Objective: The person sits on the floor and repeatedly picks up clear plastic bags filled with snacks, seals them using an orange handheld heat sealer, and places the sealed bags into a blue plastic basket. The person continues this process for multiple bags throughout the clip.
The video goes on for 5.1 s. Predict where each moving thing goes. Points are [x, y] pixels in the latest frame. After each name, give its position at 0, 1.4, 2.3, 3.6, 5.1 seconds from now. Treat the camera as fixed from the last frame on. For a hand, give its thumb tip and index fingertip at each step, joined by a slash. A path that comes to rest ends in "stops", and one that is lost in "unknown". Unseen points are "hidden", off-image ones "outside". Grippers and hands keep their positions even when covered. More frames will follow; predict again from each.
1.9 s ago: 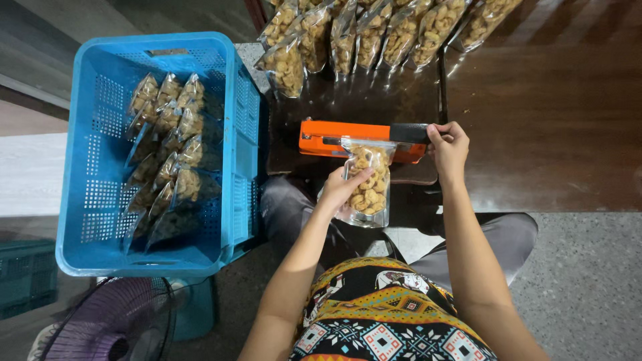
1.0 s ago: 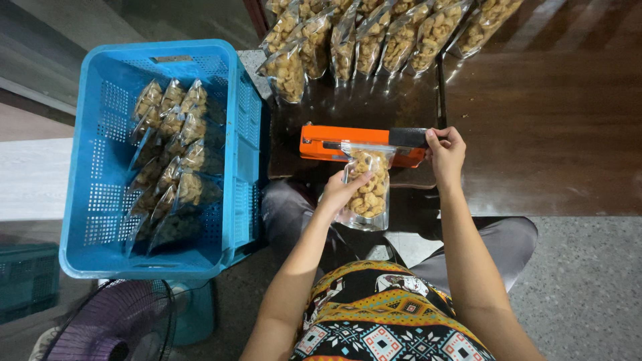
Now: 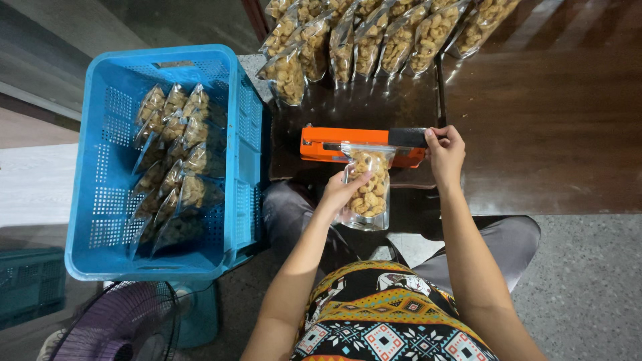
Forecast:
clear snack bag: [366, 187] [178, 192] [208, 219] [197, 214] [197, 214]
clear snack bag: [481, 26] hidden hidden [513, 36] [375, 189]
left hand: [370, 176]/[362, 175] [192, 195]/[157, 204] [221, 207]/[225, 208] [463, 96]/[471, 88] [367, 186]/[375, 183]
right hand: [428, 130]/[430, 134] [199, 190]/[185, 170] [225, 215]/[226, 212] [565, 20]/[562, 18] [441, 129]/[441, 126]

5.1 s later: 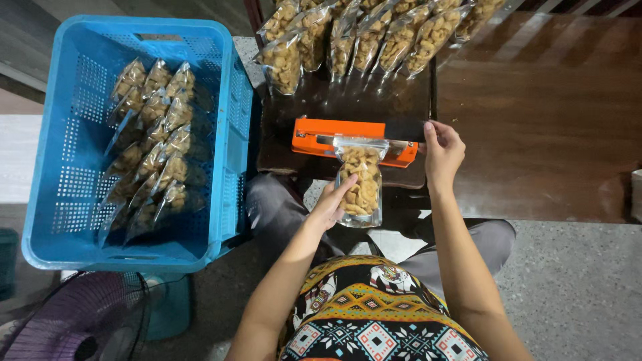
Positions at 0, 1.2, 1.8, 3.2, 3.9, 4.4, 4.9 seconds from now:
clear snack bag: [360, 182] [359, 181] [359, 182] [360, 181] [361, 188] [341, 196] [151, 182]
left hand: [353, 178]/[361, 176] [354, 177]/[362, 179] [354, 177]/[361, 176] [355, 175]/[362, 175] [351, 184]/[364, 184] [327, 201]/[315, 177] [159, 205]/[126, 199]
right hand: [429, 125]/[429, 123] [426, 132]/[420, 132] [424, 132]/[419, 132] [425, 132]/[419, 132] [410, 156]/[412, 148] [350, 201]/[351, 182] [184, 199]/[171, 146]

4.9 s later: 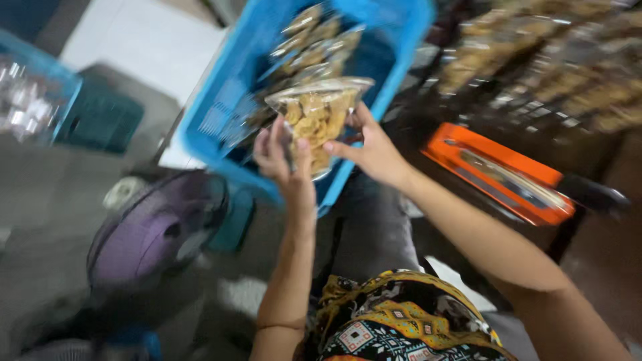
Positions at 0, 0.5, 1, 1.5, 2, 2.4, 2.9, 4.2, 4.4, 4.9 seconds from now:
orange heat sealer: [502, 175] [502, 175] [502, 175] [502, 175] [502, 175] [502, 175] [502, 175] [499, 183] [494, 182] [490, 181]
clear snack bag: [317, 122] [291, 156] [268, 161] [278, 163] [285, 166] stops
clear snack bag: outside outside outside outside outside outside outside [458, 214] stops
left hand: [305, 144]/[282, 124] [275, 166]/[279, 148] [259, 163]/[259, 145] [280, 151]/[284, 140] [445, 102]/[458, 83] outside outside [483, 236]/[470, 218] [481, 232]/[473, 219] [482, 232]/[475, 218]
right hand: [329, 150]/[340, 98] [307, 160]/[296, 152] [295, 161]/[288, 163] [342, 139]/[333, 125] outside outside outside [603, 200]/[601, 204] [599, 203]/[592, 205] [583, 204]/[571, 204]

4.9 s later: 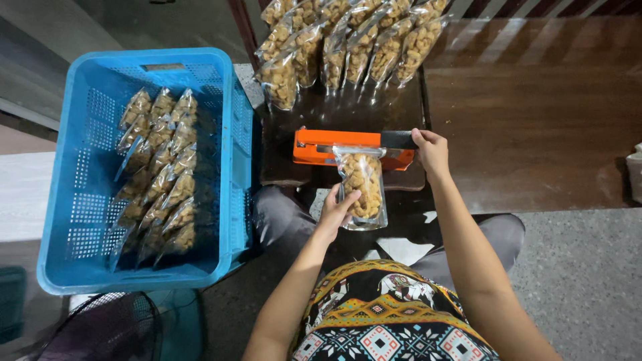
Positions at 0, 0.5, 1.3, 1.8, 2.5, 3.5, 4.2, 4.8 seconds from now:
clear snack bag: [361, 187] [359, 185] [358, 184] [359, 184] [358, 184] [314, 215] [218, 116] [222, 113]
left hand: [359, 194]/[353, 186] [357, 193]/[350, 185] [357, 190]/[351, 183] [357, 190]/[351, 183] [356, 190]/[350, 183] [302, 245]/[299, 204] [235, 124]/[241, 123] [239, 130]/[236, 129]
right hand: [415, 129]/[412, 133] [413, 129]/[408, 133] [413, 126]/[408, 131] [413, 126]/[407, 130] [412, 129]/[406, 131] [344, 182]/[328, 151] [202, 105]/[189, 107] [206, 119]/[185, 104]

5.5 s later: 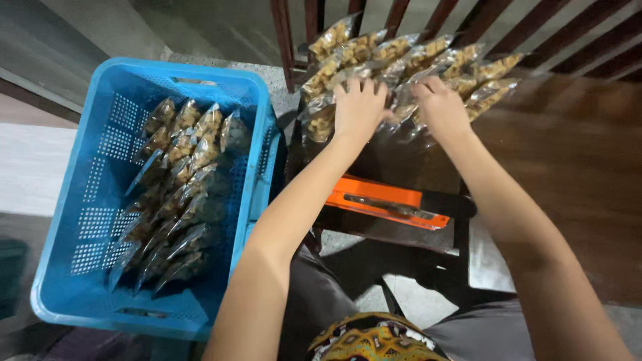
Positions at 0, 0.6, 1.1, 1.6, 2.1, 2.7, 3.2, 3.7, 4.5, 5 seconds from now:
clear snack bag: [405, 103] [402, 152] [406, 148] [406, 148] [406, 148] [414, 163] [454, 180] [396, 260] [395, 252] [395, 251]
clear snack bag: [373, 95] [381, 118] [374, 126] stops
clear snack bag: [485, 100] [485, 100] [464, 105] [440, 158] [437, 160] [451, 166] stops
clear snack bag: [320, 120] [320, 120] [332, 130] [331, 144] stops
clear snack bag: [343, 83] [343, 83] [343, 83] [343, 83] [360, 93] [360, 111] [355, 107] stops
clear snack bag: [438, 100] [438, 100] [441, 92] [419, 131] [415, 114] stops
left hand: [385, 112]/[378, 88] [370, 120]/[372, 113] [340, 116]/[340, 115] [355, 106]/[340, 86] [348, 85]/[343, 82] [358, 111]/[352, 95] [379, 218]/[356, 158] [386, 258]/[373, 236] [390, 244]/[375, 227] [388, 242]/[372, 224]
right hand: [420, 98]/[414, 90] [412, 146]/[396, 129] [475, 90]/[468, 72] [454, 135]/[445, 122] [445, 158]/[448, 121] [421, 159]/[421, 144] [480, 174]/[477, 160] [467, 191]/[475, 180] [457, 186]/[453, 188] [457, 185]/[451, 190]

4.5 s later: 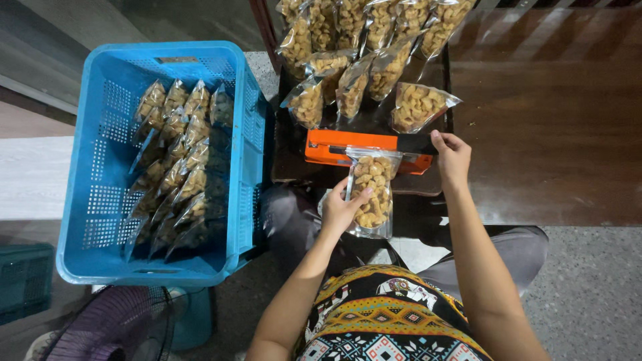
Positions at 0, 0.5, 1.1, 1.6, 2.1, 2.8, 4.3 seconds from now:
clear snack bag: [371, 192] [372, 191] [373, 192] [372, 193] [372, 192] [372, 194] [191, 159]
left hand: [371, 191]/[358, 180] [370, 190]/[355, 178] [369, 190]/[352, 179] [368, 191]/[353, 179] [369, 190]/[353, 178] [368, 190]/[354, 179] [217, 170]/[200, 167]
right hand: [434, 131]/[432, 135] [434, 130]/[430, 137] [434, 131]/[431, 138] [433, 132]/[428, 139] [434, 131]/[433, 142] [433, 131]/[429, 138] [223, 161]/[213, 150]

